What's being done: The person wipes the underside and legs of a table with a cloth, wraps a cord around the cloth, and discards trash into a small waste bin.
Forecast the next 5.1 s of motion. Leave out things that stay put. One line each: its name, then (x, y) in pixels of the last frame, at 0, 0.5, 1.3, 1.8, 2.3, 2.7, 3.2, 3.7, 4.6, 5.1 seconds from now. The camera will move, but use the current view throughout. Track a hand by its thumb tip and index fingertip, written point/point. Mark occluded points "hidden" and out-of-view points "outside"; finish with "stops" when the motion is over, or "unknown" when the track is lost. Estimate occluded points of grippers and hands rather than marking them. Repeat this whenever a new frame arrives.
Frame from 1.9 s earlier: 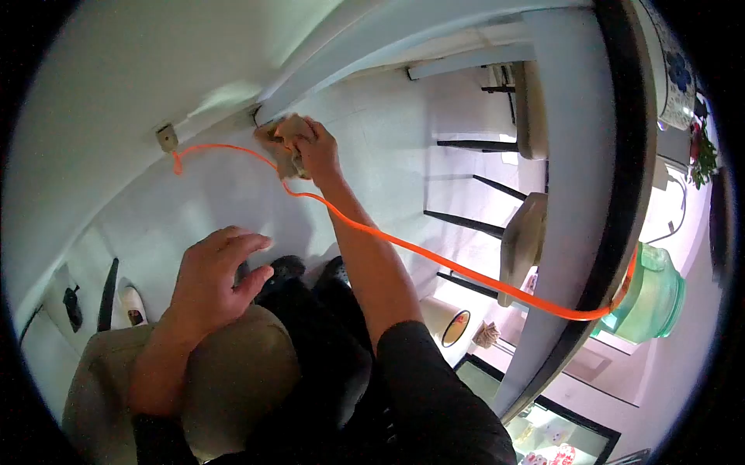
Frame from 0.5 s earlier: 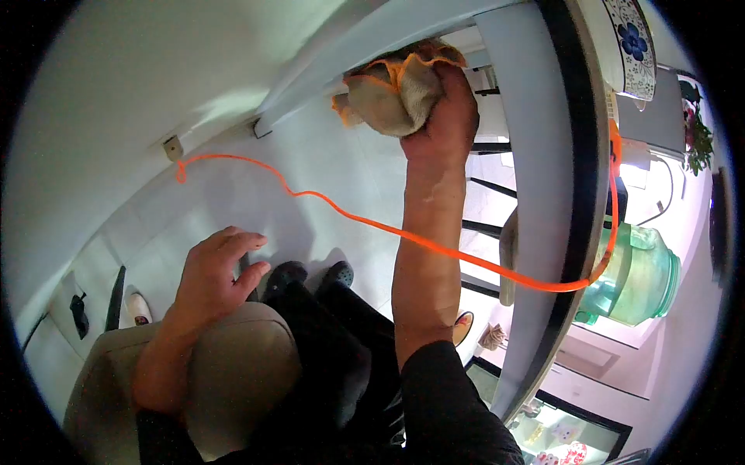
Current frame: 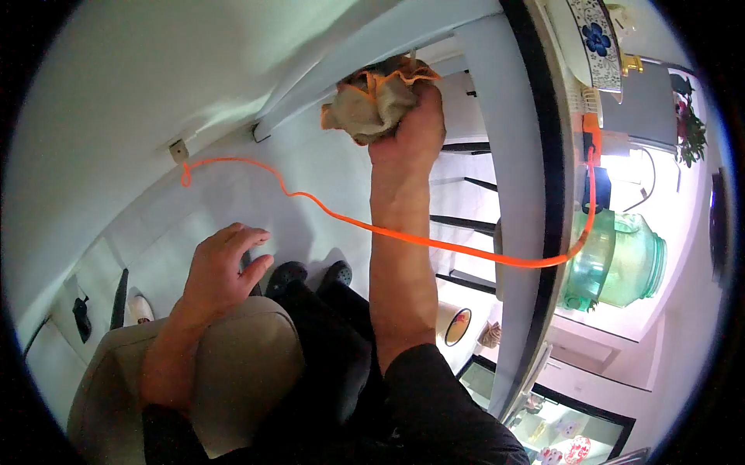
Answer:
beige cloth with orange trim: (372, 102) (354, 206) (294, 224) (421, 104) (313, 112) (258, 149) (241, 142) (268, 125) (280, 140) (417, 85)
small clear plastic scrap: hidden (390, 202) (251, 242) (247, 260) (217, 250) (242, 235) (236, 240) (221, 240) (240, 240) hidden
left hand: (266, 259)/(263, 238) (269, 257)/(269, 235) (239, 233)/(242, 230) (234, 232)/(244, 230) (213, 225)/(222, 239) (220, 220)/(231, 227) (216, 226)/(226, 230) (200, 226)/(212, 230) (222, 228)/(233, 230) (218, 229)/(229, 231)
right hand: (425, 76)/(410, 61) (379, 209)/(374, 204) (301, 229)/(295, 209) (484, 113)/(472, 81) (330, 98)/(349, 80) (270, 133)/(271, 126) (270, 132)/(257, 128) (297, 120)/(284, 108) (290, 113)/(282, 112) (479, 73)/(454, 47)

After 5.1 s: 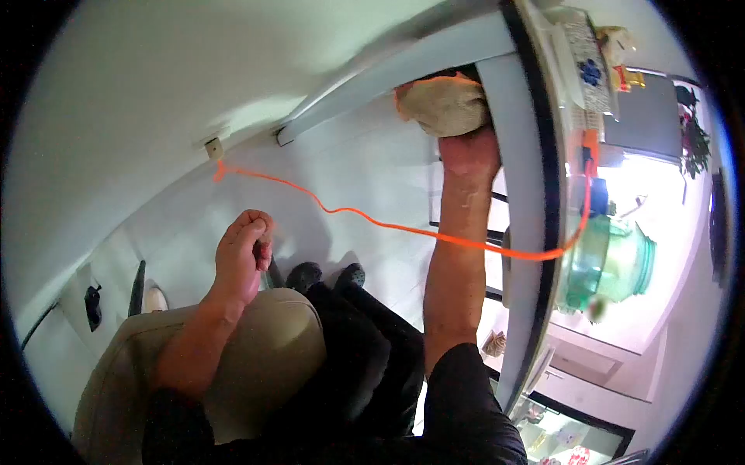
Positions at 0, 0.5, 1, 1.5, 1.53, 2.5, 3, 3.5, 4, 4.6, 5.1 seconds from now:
beige cloth with orange trim: (445, 105) (444, 205) (494, 357) (508, 266) (510, 255) (419, 83) (499, 218) (505, 305) (475, 402) (484, 410) (485, 402)
left hand: (259, 223)/(269, 226) (271, 223)/(280, 227) (267, 219)/(277, 217) (263, 220)/(274, 220) (262, 220)/(273, 220) (259, 218)/(269, 218) (260, 218)/(266, 221) (247, 203)/(260, 204) (240, 200)/(254, 197) (239, 197)/(252, 194) (245, 193)/(256, 192)
right hand: (498, 96)/(478, 72) (484, 210)/(468, 185) (495, 372)/(514, 366) (506, 278)/(523, 267) (505, 271)/(524, 258) (485, 87)/(505, 60) (483, 256)/(503, 243) (498, 331)/(509, 329) (485, 415)/(495, 413) (506, 422)/(506, 411) (509, 412)/(509, 401)

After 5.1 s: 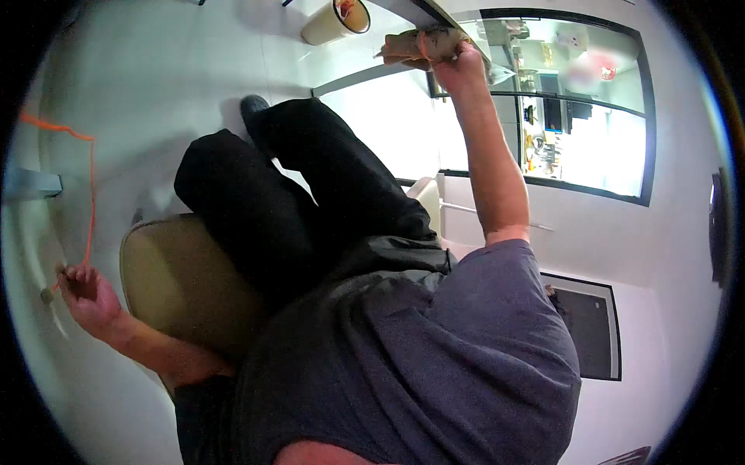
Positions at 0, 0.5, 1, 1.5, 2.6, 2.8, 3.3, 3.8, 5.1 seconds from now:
beige cloth with orange trim: (419, 48) (422, 54) (436, 68) (405, 58) (490, 89) (506, 80) (521, 64) (514, 70) (510, 71)
small clear plastic scrap: hidden hidden hidden hidden (515, 39) (527, 45) (554, 49) (532, 26) hidden
left hand: (61, 277)/(62, 263) (70, 260)/(70, 255) (73, 249)/(66, 248) (194, 148)/(190, 147) (517, 37)/(514, 36) (525, 38)/(523, 39) (557, 38)/(553, 45) (536, 17)/(532, 22) (519, 12)/(518, 17)
right hand: (459, 36)/(445, 26) (452, 49)/(458, 43) (454, 64)/(456, 63) (412, 49)/(402, 31) (496, 87)/(488, 81) (510, 78)/(503, 72) (522, 61)/(519, 57) (518, 67)/(511, 63) (511, 70)/(510, 68)

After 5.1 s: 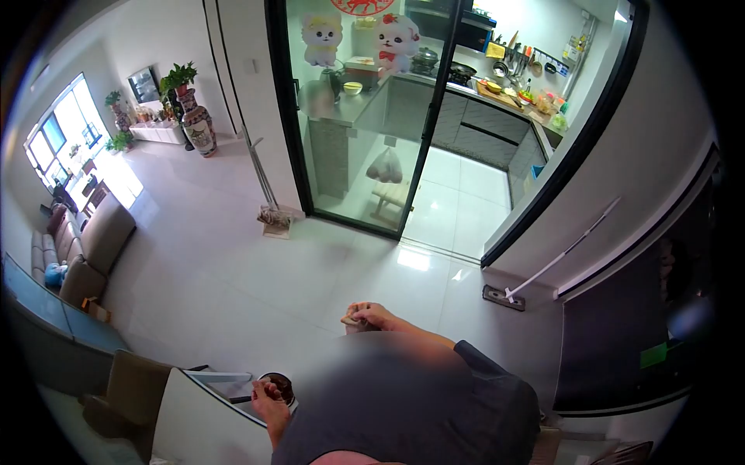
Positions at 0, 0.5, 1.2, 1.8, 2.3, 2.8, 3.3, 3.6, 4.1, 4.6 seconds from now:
beige cloth with orange trim: (356, 323) (358, 325) (362, 329) (366, 333) (365, 332) (370, 334) (367, 340) stops
left hand: (252, 381)/(260, 385) (262, 384)/(263, 383) (267, 380)/(269, 378) (269, 380)/(272, 379) (279, 381)/(279, 377) (274, 378)/(279, 384) (280, 387)/(283, 390) (283, 393)/(285, 394) (279, 400)/(287, 403) (279, 399)/(279, 394)
right hand: (354, 317)/(352, 316) (355, 318)/(352, 317) (362, 323)/(365, 323) (361, 321)/(358, 319) (362, 319)/(357, 316) (366, 322)/(360, 314) (362, 327)/(357, 320) (361, 328)/(356, 320) (363, 335)/(359, 330) (363, 336)/(362, 334)

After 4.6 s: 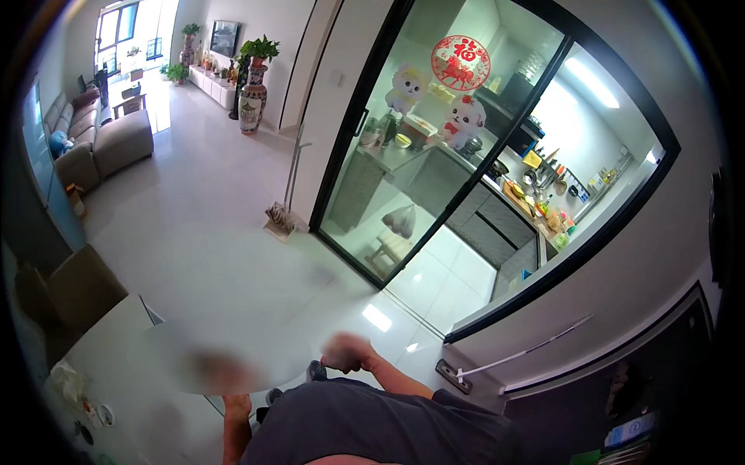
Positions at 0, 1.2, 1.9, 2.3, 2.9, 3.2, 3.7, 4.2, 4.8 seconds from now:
beige cloth with orange trim: (341, 353) (352, 353) (336, 348) (325, 350) (314, 354) (300, 340) (293, 322) (285, 337) (216, 319)
left hand: (239, 369)/(240, 364) (216, 364)/(216, 365) (211, 365)/(210, 365) (208, 361)/(208, 363) (280, 388)/(278, 392) (318, 402)/(314, 407) (355, 384)/(360, 387) (369, 356)/(374, 355) (264, 372)/(260, 369)
right hand: (337, 346)/(337, 344) (357, 339)/(355, 333) (341, 335)/(341, 331) (330, 337)/(330, 332) (316, 338)/(317, 338) (300, 328)/(301, 329) (291, 306)/(292, 314) (280, 322)/(281, 325) (215, 308)/(209, 314)

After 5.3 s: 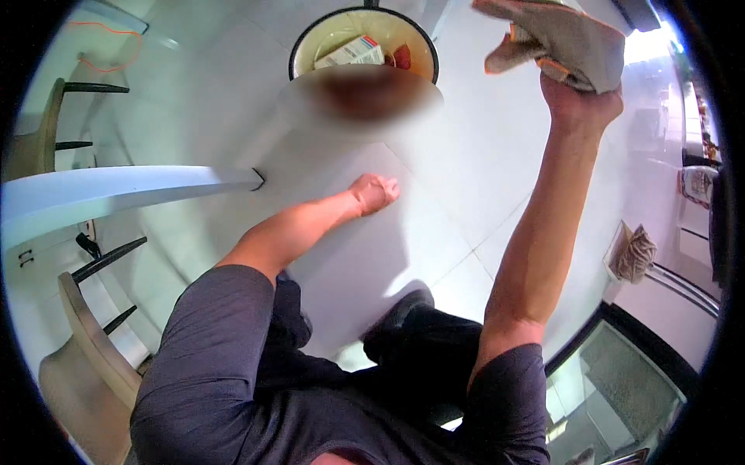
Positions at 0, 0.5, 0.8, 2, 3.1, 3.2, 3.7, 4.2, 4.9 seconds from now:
beige cloth with orange trim: (559, 41) (528, 8) (525, 2) hidden (121, 161) (85, 125) hidden hidden hidden
left hand: (385, 195)/(382, 195) (363, 101)/(361, 94) (345, 76)/(348, 63) (288, 307)/(292, 284) (272, 318)/(266, 299) (272, 324)/(266, 305) (268, 329)/(267, 306) (271, 331)/(272, 310) (272, 342)/(272, 317)
right hand: (608, 64)/(599, 24) (590, 19)/outside (596, 17)/outside unknown

